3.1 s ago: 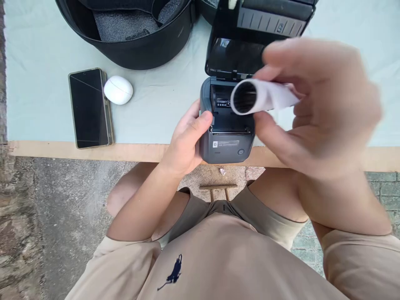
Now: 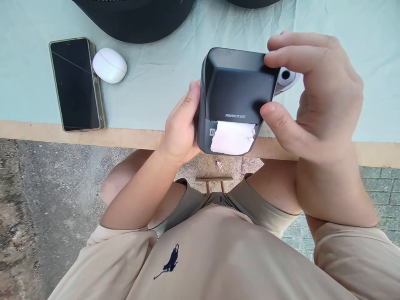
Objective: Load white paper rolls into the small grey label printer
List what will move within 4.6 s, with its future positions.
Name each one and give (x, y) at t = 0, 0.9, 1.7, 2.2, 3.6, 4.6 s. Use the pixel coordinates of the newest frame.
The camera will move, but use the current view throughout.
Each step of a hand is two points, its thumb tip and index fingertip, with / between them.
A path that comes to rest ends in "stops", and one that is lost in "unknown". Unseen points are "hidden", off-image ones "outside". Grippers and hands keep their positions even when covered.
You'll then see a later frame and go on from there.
thin white paper roll with wide black core: (233, 137) (238, 101) (322, 75) (379, 58) (352, 56) (352, 56)
left hand: (193, 77)/(231, 78) (215, 82)/(236, 79) (219, 86)/(236, 77) (215, 80)/(237, 75) (212, 82)/(238, 76) (218, 86)/(237, 77)

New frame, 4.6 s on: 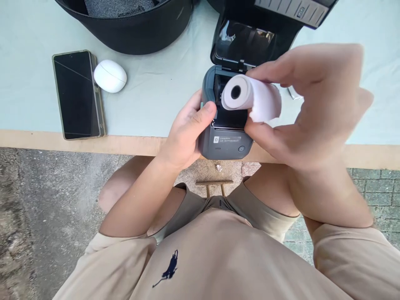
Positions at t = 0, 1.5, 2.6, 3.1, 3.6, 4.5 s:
thick white paper roll with narrow core: hidden (237, 119) (230, 144) (231, 143) (234, 107) hidden
left hand: (214, 97)/(232, 88) (233, 132)/(223, 83) (191, 92)/(222, 95) (195, 88)/(225, 92) (207, 94)/(232, 85) (202, 91)/(229, 89)

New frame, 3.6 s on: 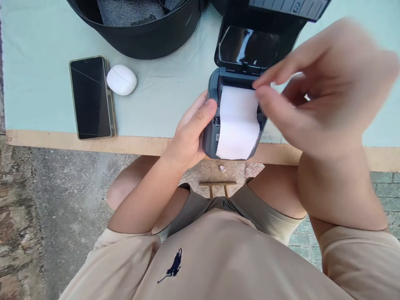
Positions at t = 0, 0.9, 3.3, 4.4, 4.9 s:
thick white paper roll with narrow core: (239, 108) hidden hidden hidden (279, 99)
left hand: (213, 96)/(237, 87) (208, 93)/(234, 91) (211, 95)/(231, 90) (231, 127)/(224, 91) (237, 130)/(226, 83)

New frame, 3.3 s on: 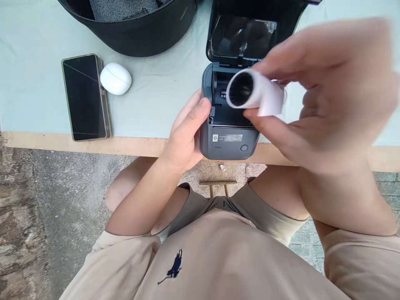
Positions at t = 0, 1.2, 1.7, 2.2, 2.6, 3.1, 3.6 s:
thin white paper roll with wide black core: hidden (234, 113) (239, 117) (231, 150) (235, 150) (235, 145) (235, 142)
left hand: (208, 94)/(230, 88) (229, 128)/(223, 90) (236, 131)/(225, 81) (208, 105)/(216, 84) (225, 110)/(232, 98) (198, 92)/(230, 98) (196, 87)/(229, 94)

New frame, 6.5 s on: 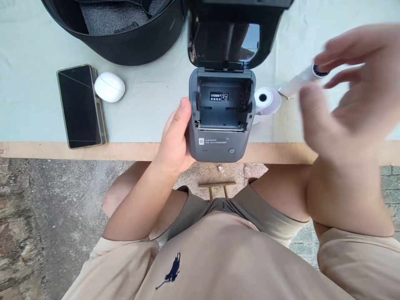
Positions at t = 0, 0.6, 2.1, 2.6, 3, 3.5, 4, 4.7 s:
thick white paper roll with narrow core: (264, 102) (271, 96) (228, 109) (219, 117) (221, 121) (225, 133) (219, 156) (224, 148)
left hand: (174, 92)/(217, 92) (170, 93)/(214, 88) (211, 116)/(218, 100) (218, 126)/(210, 99) (218, 132)/(212, 98) (221, 145)/(206, 81) (210, 125)/(211, 96) (175, 96)/(215, 100)
right hand: (288, 100)/(304, 53) (262, 114)/(262, 75) (242, 112)/(232, 112) (237, 125)/(239, 109) (248, 116)/(272, 45) (242, 119)/(248, 94) (233, 135)/(238, 87) (247, 117)/(249, 73)

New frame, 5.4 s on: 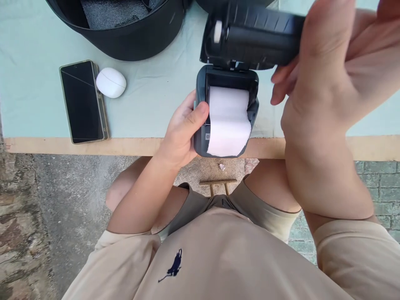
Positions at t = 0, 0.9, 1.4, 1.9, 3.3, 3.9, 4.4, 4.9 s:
thin white paper roll with wide black core: (310, 69) (310, 69) (310, 69) (310, 69) (250, 87) (222, 112) (219, 111) (224, 120)
thick white paper roll with narrow core: (229, 108) (288, 77) (331, 70) (353, 66) (361, 59) stops
left hand: (205, 96)/(220, 98) (203, 101)/(222, 88) (207, 98)/(225, 90) (207, 95)/(226, 89) (207, 101)/(220, 91) (199, 97)/(211, 90) (217, 124)/(211, 90) (220, 133)/(212, 93)

